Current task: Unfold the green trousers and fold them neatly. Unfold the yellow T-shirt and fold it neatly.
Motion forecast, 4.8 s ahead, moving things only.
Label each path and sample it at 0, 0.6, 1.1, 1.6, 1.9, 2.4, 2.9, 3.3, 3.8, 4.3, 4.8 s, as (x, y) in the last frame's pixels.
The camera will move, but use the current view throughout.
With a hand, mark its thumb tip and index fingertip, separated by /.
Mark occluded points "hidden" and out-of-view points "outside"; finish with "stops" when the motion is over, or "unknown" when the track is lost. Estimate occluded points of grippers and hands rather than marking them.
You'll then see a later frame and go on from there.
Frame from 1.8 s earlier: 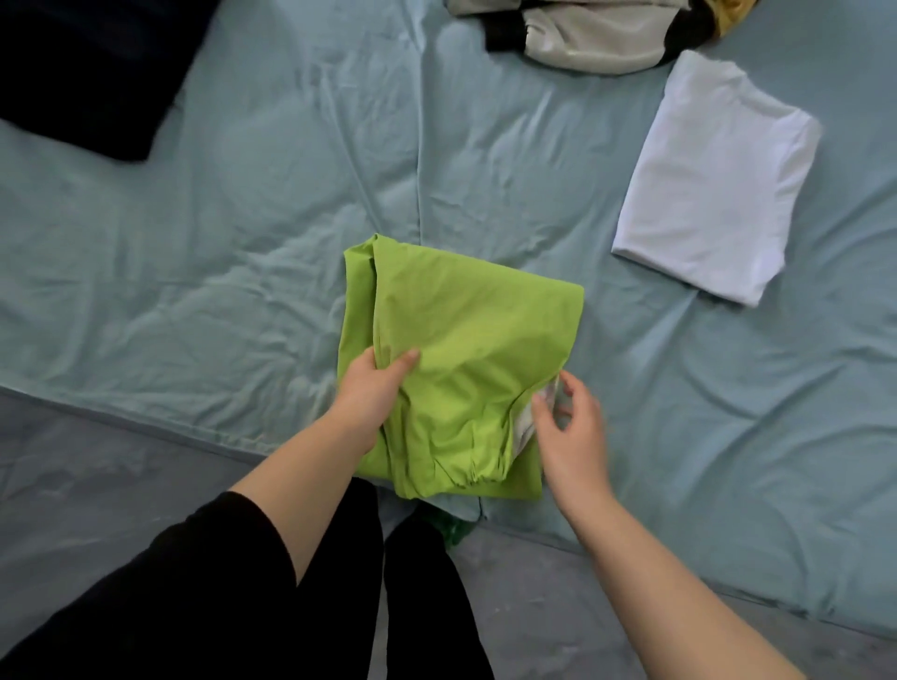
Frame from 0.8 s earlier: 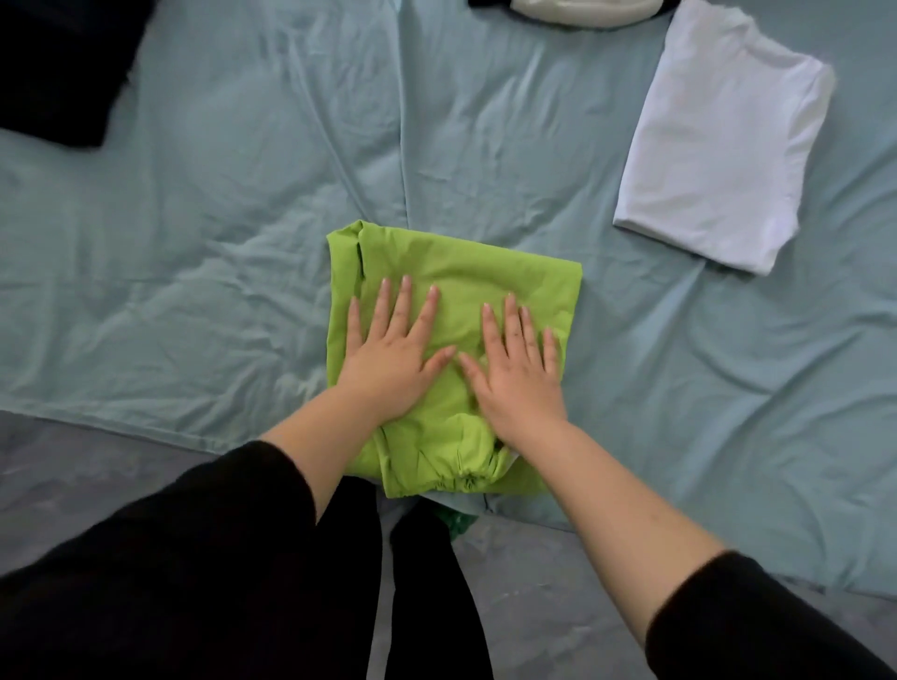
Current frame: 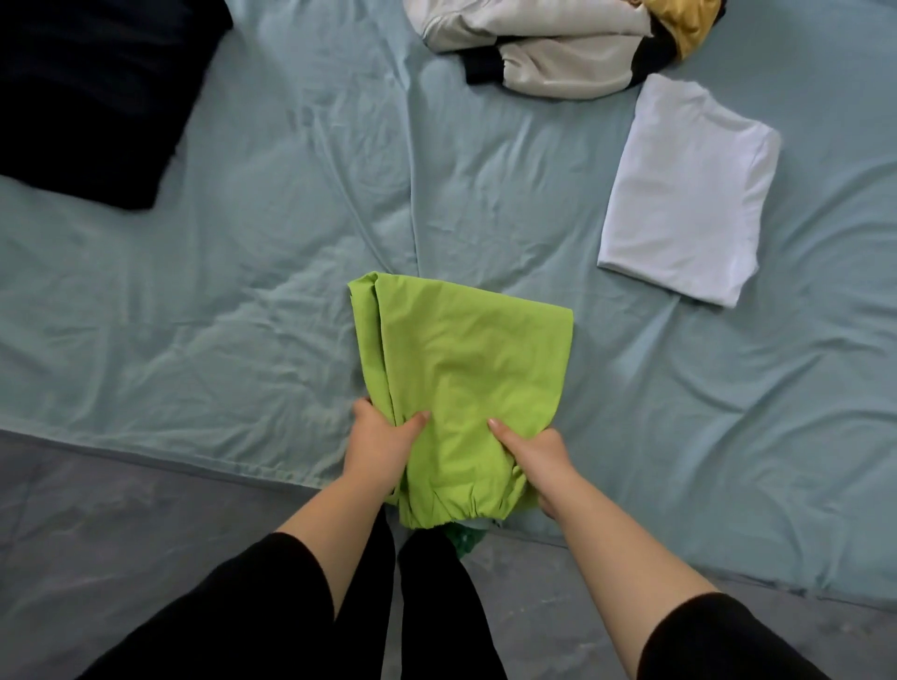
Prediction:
lime green trousers: (460, 393) (611, 285) (694, 190) (684, 187) stops
yellow T-shirt: (683, 21) (683, 21) (683, 21) (683, 21) (683, 21) outside (543, 31) (501, 115) (363, 285) (408, 276) (440, 326)
left hand: (428, 409)/(386, 399) (575, 282)/(562, 270) (635, 187)/(619, 128) (555, 176)/(512, 133) (516, 90)/(425, 58) (537, 90)/(443, 80) (499, 83)/(443, 85) (462, 189)/(458, 182) (321, 331)/(297, 315) (292, 287)/(304, 311) (450, 322)/(406, 285)
right hand: (487, 420)/(506, 424) (647, 315)/(660, 320) (731, 238)/(802, 198) (670, 184)/(668, 160) (571, 105)/(568, 84) outside (527, 106)/(521, 122) (463, 215)/(453, 213) (474, 343)/(483, 354) (541, 311)/(544, 314) (544, 326)/(551, 323)

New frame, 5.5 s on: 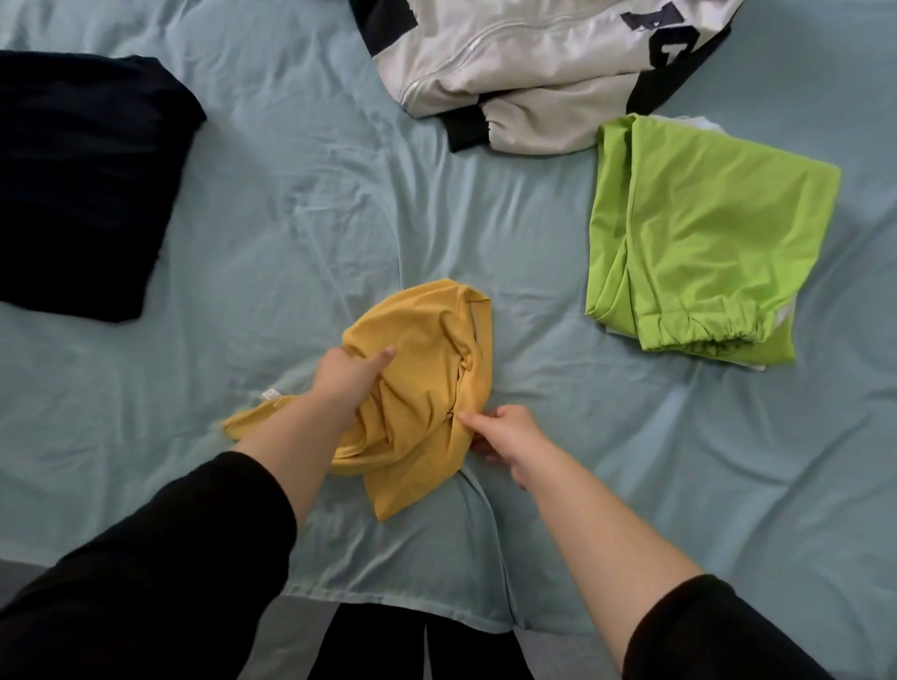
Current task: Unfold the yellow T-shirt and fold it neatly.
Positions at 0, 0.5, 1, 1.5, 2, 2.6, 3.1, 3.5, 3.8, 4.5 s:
yellow T-shirt: (406, 393) (425, 410) (419, 383) (390, 313) (402, 311) (400, 345) (406, 371) (411, 382) (415, 397) (416, 409)
left hand: (391, 342)/(371, 356) (338, 375)/(297, 345) (371, 304)/(348, 307) (306, 258)/(278, 230) (373, 407)/(370, 412) (270, 389)/(276, 404) (282, 472)/(274, 478) (257, 501)/(250, 524) (253, 518)/(258, 534) (268, 549)/(258, 546)
right hand: (457, 412)/(471, 424) (536, 372)/(549, 376) (550, 323)/(553, 329) (500, 261)/(506, 245) (398, 415)/(387, 417) (466, 438)/(481, 433) (474, 480)/(486, 482) (505, 519)/(530, 539) (547, 533)/(558, 530) (529, 567)/(547, 563)

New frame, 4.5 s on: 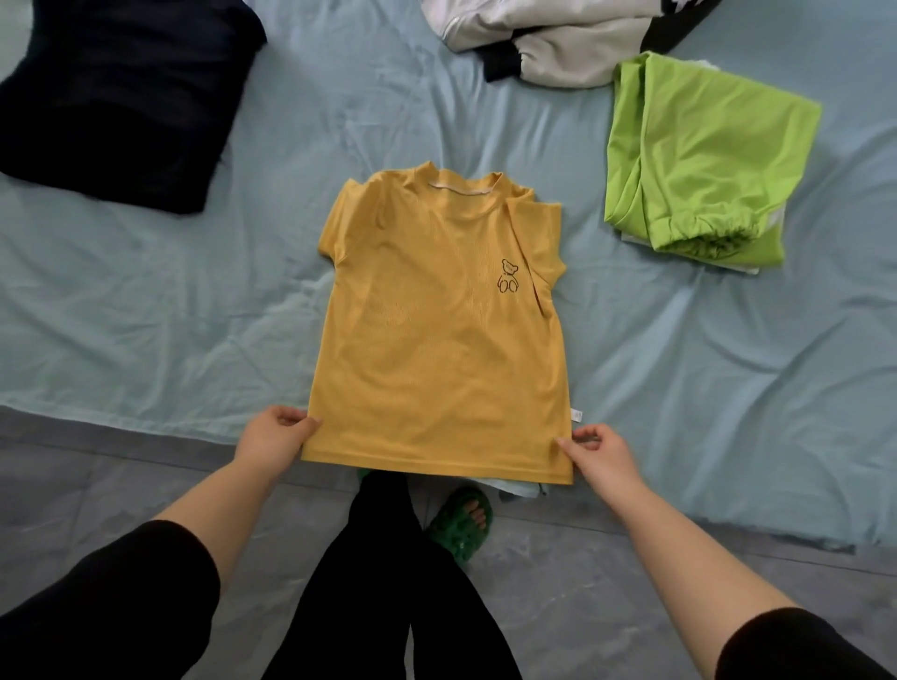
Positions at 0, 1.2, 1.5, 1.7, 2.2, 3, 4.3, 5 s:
yellow T-shirt: (442, 329) (446, 356) (451, 355) (451, 355) (444, 342) (449, 312) stops
left hand: (320, 417)/(309, 418) (296, 219)/(287, 221) (342, 226)/(332, 219) (451, 266)/(446, 242) (524, 303)/(471, 235) (455, 235)/(428, 184) (404, 448)/(410, 409) (382, 440)/(381, 442)
right hand: (554, 440)/(569, 440) (376, 242)/(399, 230) (431, 227)/(428, 228) (557, 240)/(562, 240) (588, 236)/(593, 235) (521, 234)/(528, 198) (480, 446)/(491, 438) (503, 478)/(501, 464)

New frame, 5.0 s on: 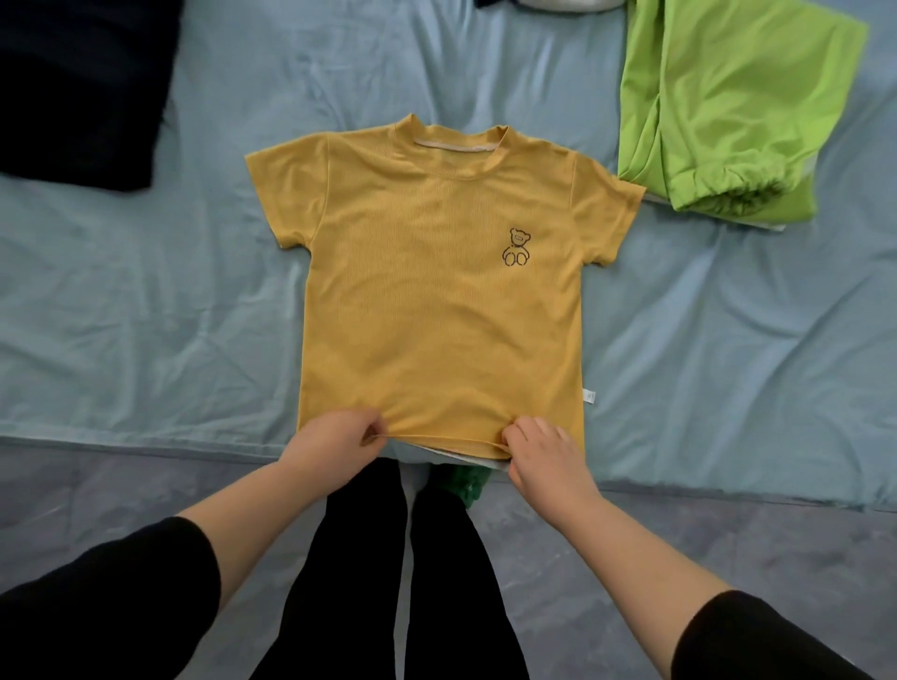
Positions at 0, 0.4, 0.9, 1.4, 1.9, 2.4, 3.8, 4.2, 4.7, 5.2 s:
yellow T-shirt: (444, 287) (445, 286) (445, 276) (448, 242) (448, 215) (439, 210) (460, 197) (485, 220) (456, 202) (443, 209)
left hand: (383, 436)/(382, 437) (371, 405)/(373, 405) (391, 430)/(381, 428) (372, 243)/(378, 225) (345, 127)/(353, 130) (406, 241)/(410, 177) (647, 213)/(585, 194) (571, 186)/(585, 177) (555, 204)/(578, 182) (451, 205)/(462, 178)
right hand: (515, 465)/(512, 451) (528, 431)/(528, 426) (536, 421)/(536, 420) (565, 229)/(563, 223) (577, 146)/(574, 153) (481, 239)/(490, 190) (598, 248)/(590, 261) (590, 254)/(601, 245) (603, 283)/(593, 246) (521, 268)/(505, 254)

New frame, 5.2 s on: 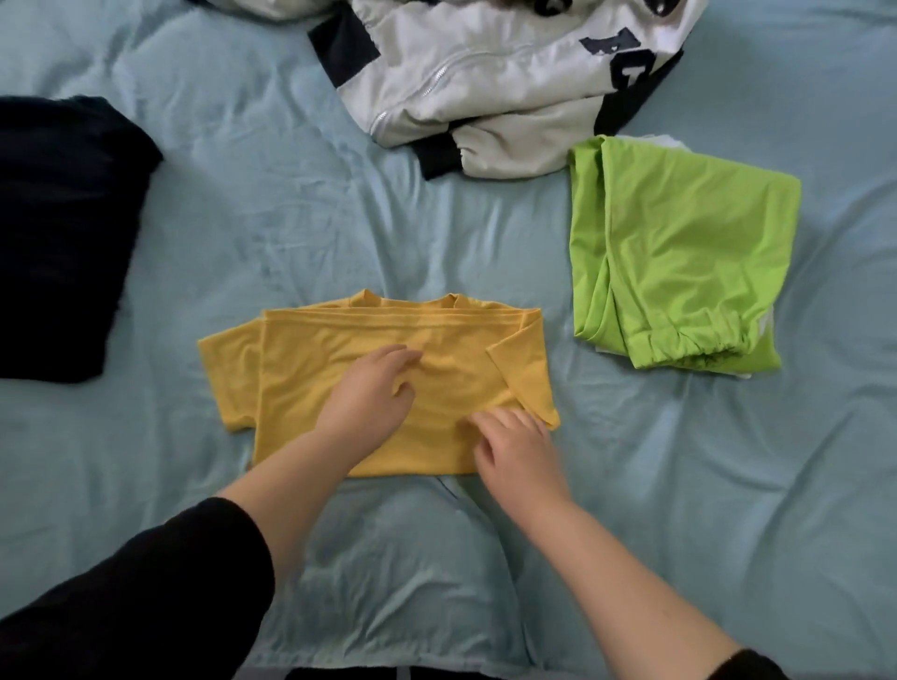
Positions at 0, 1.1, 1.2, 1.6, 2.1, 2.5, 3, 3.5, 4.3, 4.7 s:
yellow T-shirt: (399, 386) (374, 381) (371, 380) (388, 383) (383, 384) (402, 372) (450, 376) (489, 379) (495, 391) (500, 389)
left hand: (406, 383)/(418, 350) (282, 387)/(273, 365) (294, 404)/(292, 386) (299, 438)/(304, 389) (270, 400)/(269, 406) (296, 412)/(282, 423) (480, 418)/(470, 406) (545, 394)/(528, 384) (469, 422)/(400, 362) (424, 370)/(433, 370)
right hand: (482, 445)/(466, 425) (276, 331)/(267, 360) (252, 329)/(273, 369) (314, 330)/(305, 300) (312, 327)/(302, 330) (274, 358)/(309, 349) (487, 345)/(487, 350) (552, 338)/(560, 323) (541, 399)/(571, 372) (536, 371)/(538, 381)

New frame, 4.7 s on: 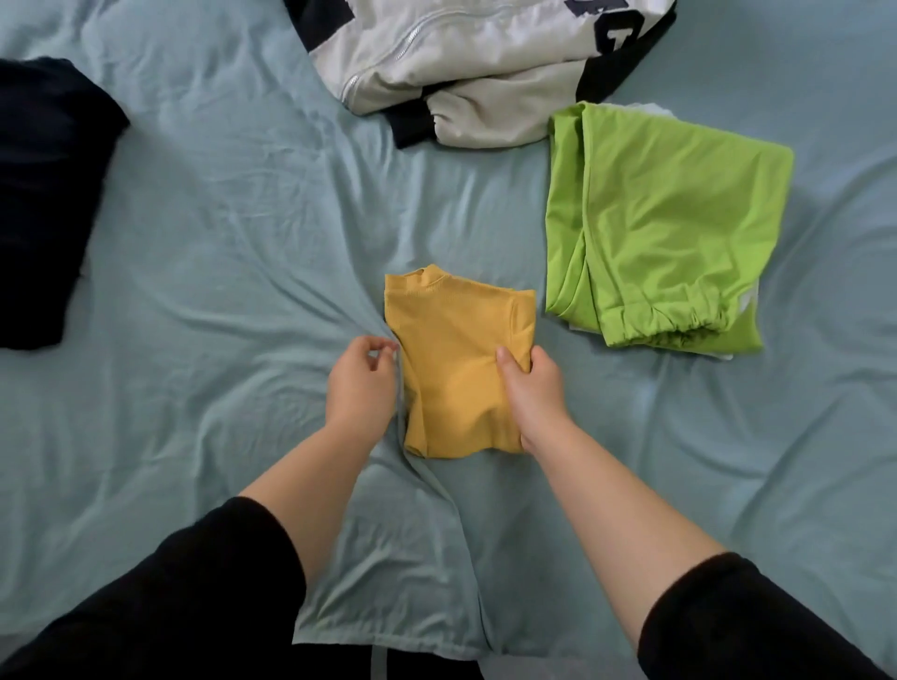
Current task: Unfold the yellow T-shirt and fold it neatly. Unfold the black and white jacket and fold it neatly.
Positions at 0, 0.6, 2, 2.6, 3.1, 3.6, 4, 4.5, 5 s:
yellow T-shirt: (460, 365) (489, 376) (626, 218) stops
black and white jacket: (476, 63) (476, 63) (476, 63) (480, 19) (459, 41) (384, 183) (367, 392) (345, 426) (310, 511)
left hand: (383, 345)/(392, 345) (444, 343)/(432, 361) (461, 210)/(372, 161) (457, 170)/(350, 156) (460, 202)/(355, 162) (295, 300)/(320, 265) (271, 556)/(275, 536) (322, 415)/(321, 315) (261, 452)/(276, 413)
right hand: (500, 347)/(500, 357) (530, 374)/(527, 367) (550, 247)/(555, 202) (443, 129)/(442, 51) (429, 118)/(421, 107) (379, 340)/(357, 325) (391, 551)/(356, 546) (431, 416)/(503, 344) (457, 446)/(444, 440)

